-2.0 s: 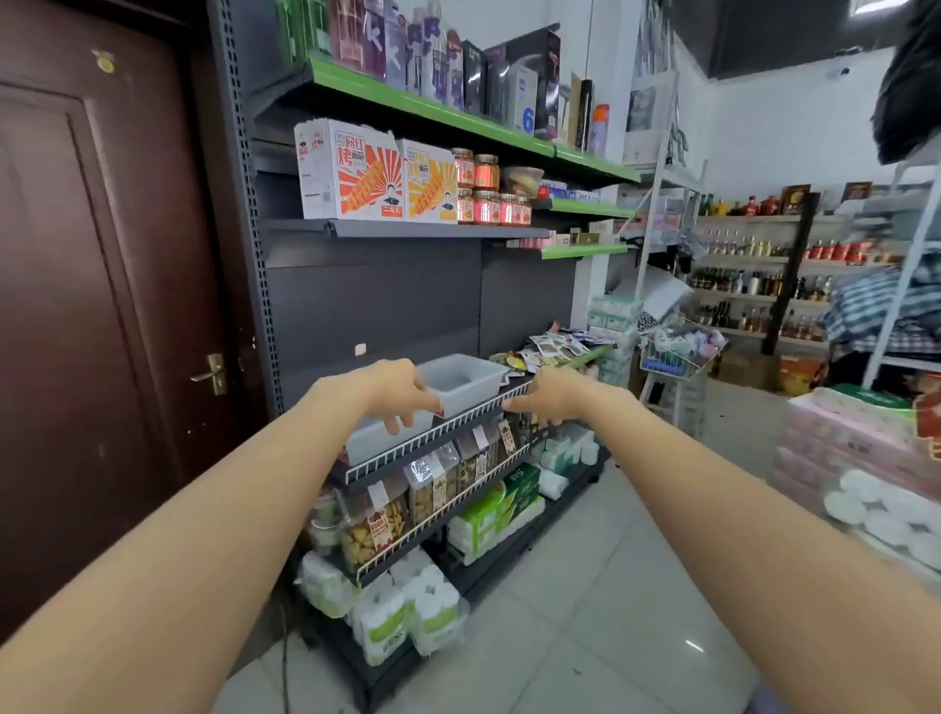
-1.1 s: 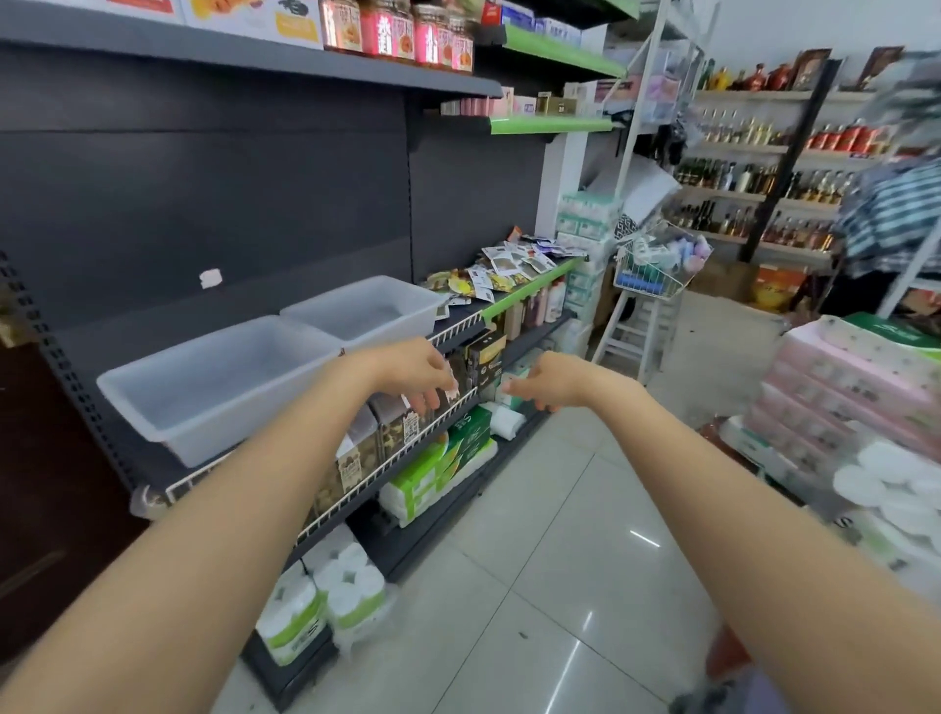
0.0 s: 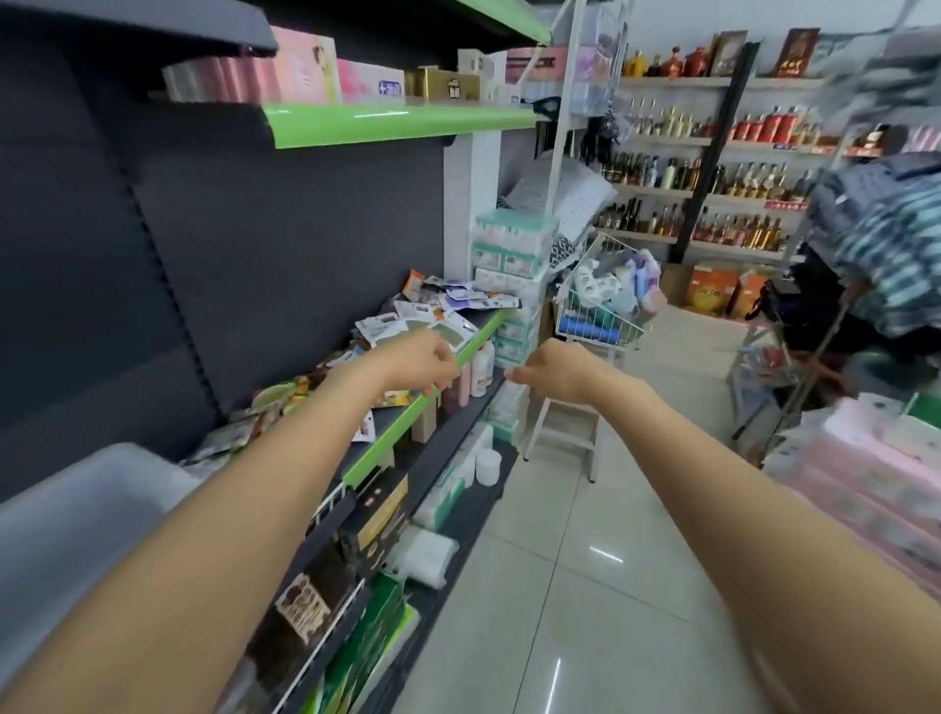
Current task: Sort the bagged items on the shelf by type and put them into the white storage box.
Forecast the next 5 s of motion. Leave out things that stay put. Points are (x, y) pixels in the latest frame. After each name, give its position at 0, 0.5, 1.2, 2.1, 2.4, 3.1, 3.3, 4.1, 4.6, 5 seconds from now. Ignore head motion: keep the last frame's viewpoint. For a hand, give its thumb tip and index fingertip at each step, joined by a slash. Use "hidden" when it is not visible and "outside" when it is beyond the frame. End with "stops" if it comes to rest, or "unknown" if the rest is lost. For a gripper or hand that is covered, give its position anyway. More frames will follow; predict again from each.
white pouch with olive-brown panel: hidden hidden hidden (388, 349) (388, 349) (391, 337) (395, 329) (363, 366) (356, 346) (356, 346)
fruit-print gummy pouch: hidden hidden hidden (347, 393) (347, 393) (347, 393) (347, 393) (347, 393) (348, 384) (337, 376)
left hand: (453, 369)/(450, 384) (518, 280)/(514, 290) (497, 239)/(496, 245) (406, 297)/(385, 290) (405, 326)/(372, 311) (394, 331)/(352, 326) (380, 324)/(360, 320) (334, 390)/(276, 386) (320, 404)/(270, 400) (277, 433)/(238, 417)
right hand: (506, 369)/(529, 389) (550, 286)/(568, 302) (511, 236)/(525, 245) (418, 273)/(419, 280) (413, 293)/(398, 287) (410, 311)/(404, 308) (402, 305)/(402, 304) (355, 345)/(348, 350) (337, 395)/(309, 368) (321, 413)/(288, 389)

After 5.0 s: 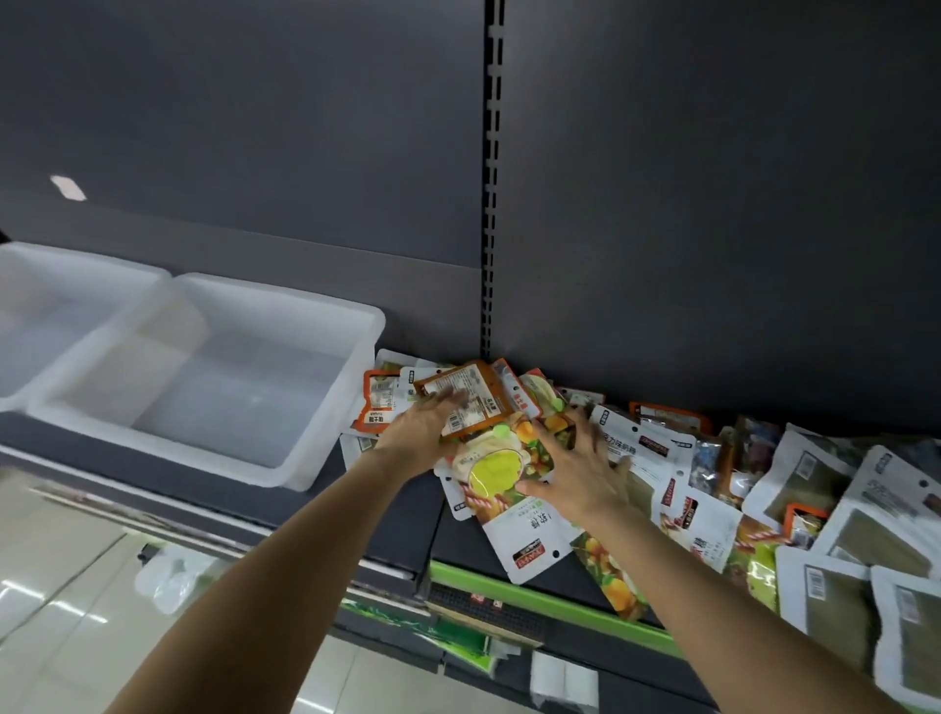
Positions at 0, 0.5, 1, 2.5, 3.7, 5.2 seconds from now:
white pouch with green panel: (424, 429) (424, 429) (424, 429) (338, 391) (358, 399) (358, 399)
fruit-print gummy pouch: (507, 493) (574, 556) stops
fruit-print gummy pouch: hidden hidden hidden hidden (503, 427) (422, 399)
orange-edged colorful candy bag: (465, 397) (461, 400) (467, 400) (631, 410) stops
orange-edged candy bag with white label: (382, 399) (382, 399) (376, 389) (412, 407) (552, 410) (592, 415)
orange-edged stone candy bag: hidden hidden hidden hidden (508, 489) (506, 469)
left hand: (461, 440)/(462, 385) (417, 403)/(435, 390) (403, 424)/(385, 402) (339, 407)/(341, 373) (456, 457)/(461, 425) (463, 455)/(487, 410)
right hand: (513, 479)/(532, 410) (487, 408)/(493, 381) (445, 429)/(451, 390) (422, 436)/(427, 378) (559, 428)/(562, 394) (501, 490)/(519, 421)

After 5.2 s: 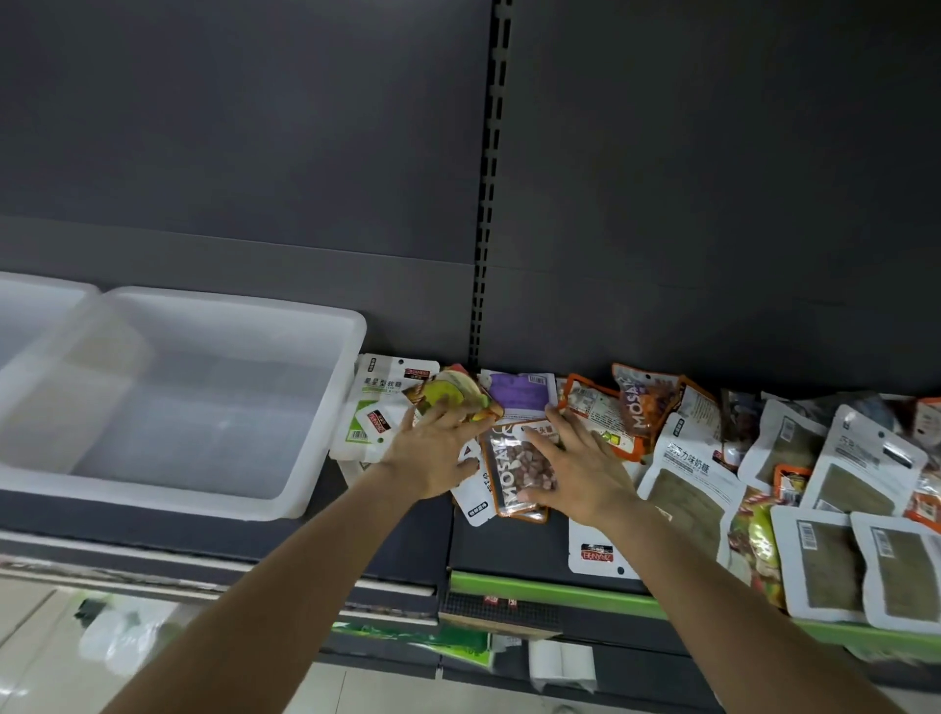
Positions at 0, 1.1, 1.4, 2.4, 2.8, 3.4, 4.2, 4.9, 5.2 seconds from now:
fruit-print gummy pouch: (423, 405) (413, 410) (438, 406) (404, 380) stops
orange-edged stone candy bag: (518, 467) (556, 464) (562, 472) (563, 483) (567, 491) (573, 476) (581, 455) (640, 416) (698, 399)
orange-edged colorful candy bag: hidden (570, 401) (570, 401) (570, 401) (570, 401) (570, 401) (570, 401) (576, 350) (672, 395)
white and purple pouch: (518, 392) (518, 392) (518, 392) (486, 408) (470, 402) (474, 412) stops
berry-print candy pouch: (475, 489) (497, 487) (495, 485) (499, 470) (505, 466) (467, 483) stops
left hand: (474, 458)/(491, 409) (522, 481)/(520, 422) (486, 439)/(519, 423) (492, 454)/(492, 406) (518, 495)/(528, 437) (477, 484)/(477, 422) (503, 455)/(501, 425) (499, 361)/(500, 357) (603, 404)/(610, 397)
right hand: (517, 488)/(524, 417) (556, 466)/(565, 430) (568, 484)/(565, 419) (559, 480)/(555, 428) (568, 484)/(550, 436) (504, 502)/(518, 466) (629, 452)/(632, 420) (688, 417)/(697, 406) (693, 419)/(713, 384)

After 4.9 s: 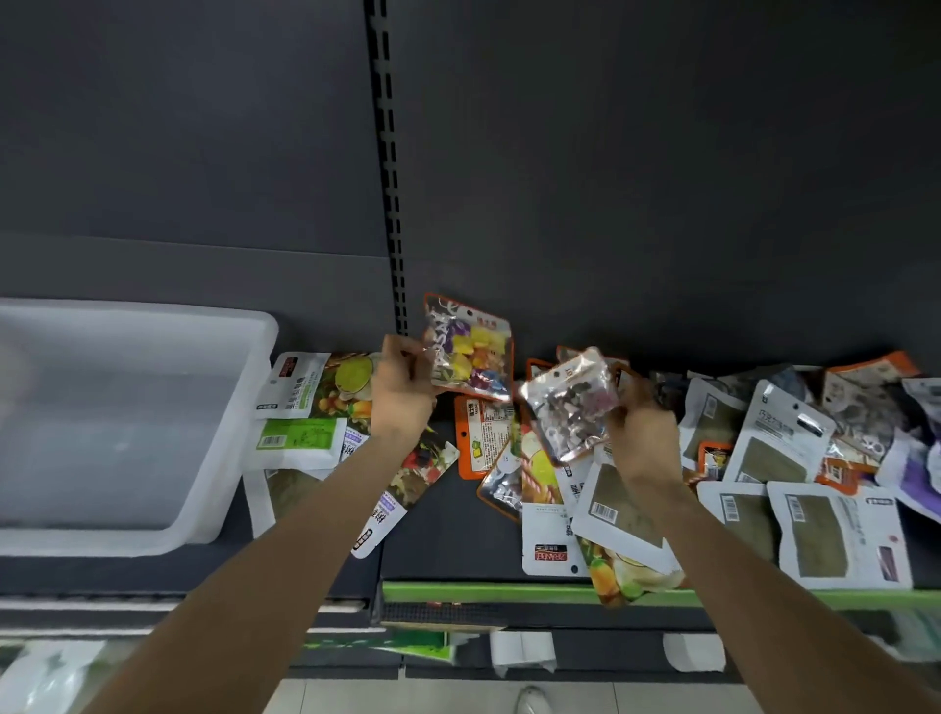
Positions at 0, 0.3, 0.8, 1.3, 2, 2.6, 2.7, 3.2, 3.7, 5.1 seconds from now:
fruit-print gummy pouch: (548, 508) (548, 508) (560, 501) (452, 432) (497, 467) (497, 467) (497, 467) (497, 467) (497, 467) hidden
fruit-print gummy pouch: (610, 552) (610, 552) (610, 552) (610, 552) (610, 552) (610, 552) (610, 552) (601, 528) (480, 458) (354, 472)
orange-edged stone candy bag: (570, 405) (624, 384) hidden hidden hidden hidden hidden hidden hidden hidden
orange-edged colorful candy bag: (470, 349) (581, 388) (635, 405) (676, 394) (676, 394) (676, 394) (676, 394) (676, 394) (676, 394) (663, 432)
berry-print candy pouch: hidden hidden hidden (543, 431) (538, 420) (455, 412) (461, 413) (353, 379) stops
left hand: (423, 358)/(422, 355) (532, 396)/(540, 388) (544, 465)/(517, 457) (392, 405)/(389, 367) (528, 435)/(515, 421) (377, 405)/(376, 385) (402, 413)/(385, 384) (560, 448)/(551, 445) (523, 458)/(527, 406) (583, 437)/(588, 411)
right hand: (616, 403)/(625, 391) (620, 404)/(638, 368) (576, 472)/(578, 397) (610, 451)/(563, 384) (580, 439)/(562, 386) (570, 435)/(557, 401) (566, 452)/(551, 410) (591, 449)/(585, 382) (556, 450)/(556, 385) (627, 459)/(624, 403)

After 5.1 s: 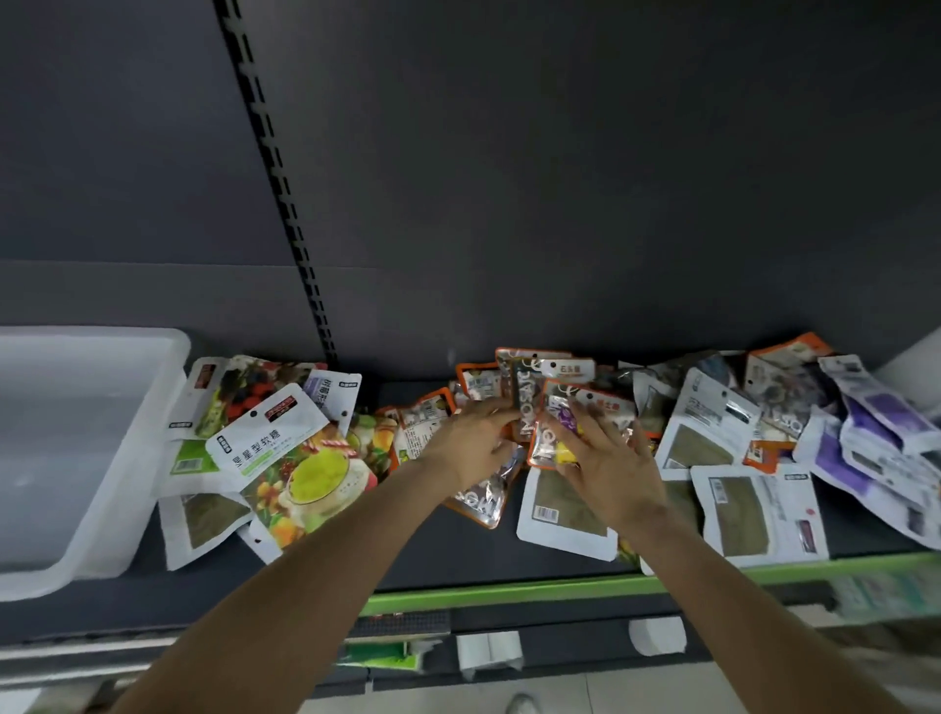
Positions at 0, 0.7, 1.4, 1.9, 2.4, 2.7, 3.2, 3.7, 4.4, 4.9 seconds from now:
white pouch with olive-brown panel: (569, 508) (444, 436) (321, 411) (324, 420) (324, 420) (324, 420) (324, 420) (324, 420) (324, 420) hidden
white pouch with olive-brown panel: (759, 514) (759, 514) (759, 514) (759, 514) (759, 514) (759, 514) (766, 514) (770, 512) (556, 459) (336, 422)
white pouch with olive-brown panel: (673, 504) (673, 504) (673, 504) (673, 504) (673, 504) (673, 504) (676, 522) (692, 493) (476, 434) (321, 450)
orange-edged colorful candy bag: (570, 427) (581, 391) (559, 391) (573, 395) (595, 468) (611, 476) (597, 512) stops
left hand: (511, 436)/(518, 409) (400, 411)/(395, 412) (385, 445)/(379, 402) (470, 474)/(464, 406) (594, 476)/(596, 412) (614, 489)/(628, 435) (673, 508)/(648, 456) (697, 463)/(674, 439) (498, 436)/(470, 416) (268, 453)/(241, 402)
right hand: (556, 455)/(549, 399) (550, 430)/(539, 366) (532, 447)/(490, 415) (520, 439)/(514, 367) (636, 475)/(659, 400) (696, 528)/(678, 430) (731, 534)/(717, 453) (719, 466)/(729, 456) (563, 457)/(578, 381) (440, 477)/(437, 404)

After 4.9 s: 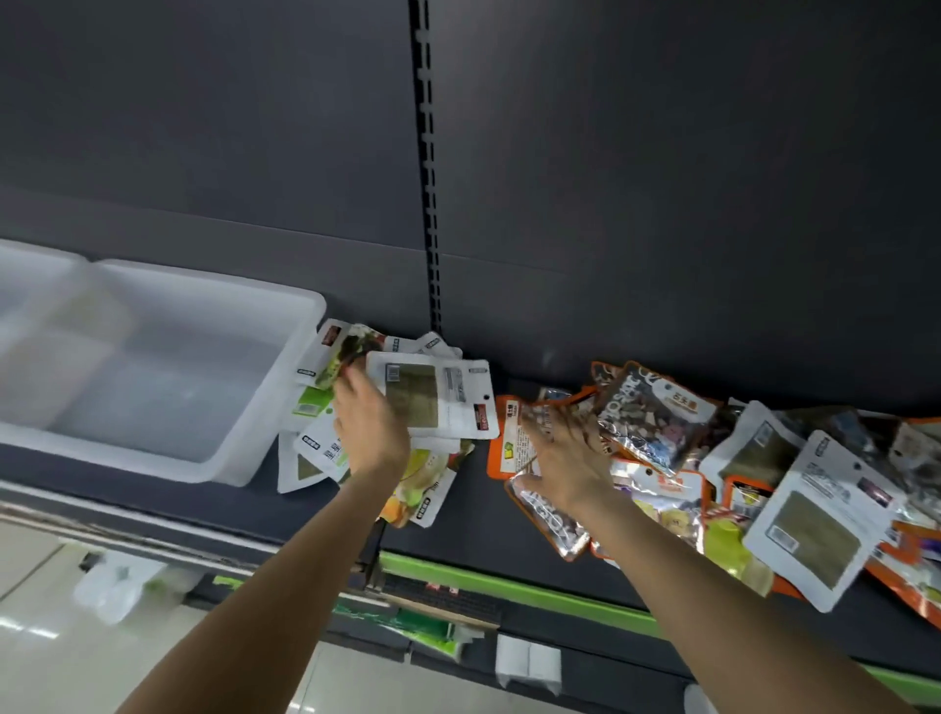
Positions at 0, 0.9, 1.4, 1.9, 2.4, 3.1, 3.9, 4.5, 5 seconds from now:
white pouch with olive-brown panel: (823, 518) (823, 518) (806, 520) (797, 541) (825, 498) (621, 456) (471, 453) (453, 458) (453, 458)
white pouch with olive-brown panel: (431, 396) (472, 428) (516, 423) stops
white pouch with olive-brown panel: (412, 420) (396, 395) stops
white pouch with olive-brown panel: (756, 449) (756, 449) (756, 449) (756, 449) (777, 410) (591, 389) (426, 394) (437, 407) (437, 407)
left hand: (369, 411)/(356, 362) (544, 459)/(549, 421) (720, 546)/(724, 426) (713, 539)/(720, 425) (811, 440)/(752, 388) (603, 404)/(585, 369) (474, 461)/(470, 403) (607, 520)/(578, 425) (590, 498)/(587, 423)
right hand: (513, 471)/(523, 401) (597, 502)/(568, 446) (778, 526)/(819, 446) (806, 465)/(813, 465) (827, 416)/(874, 433) (645, 418)/(639, 357) (550, 431)/(559, 374) (677, 463)/(651, 409) (710, 462)/(709, 399)

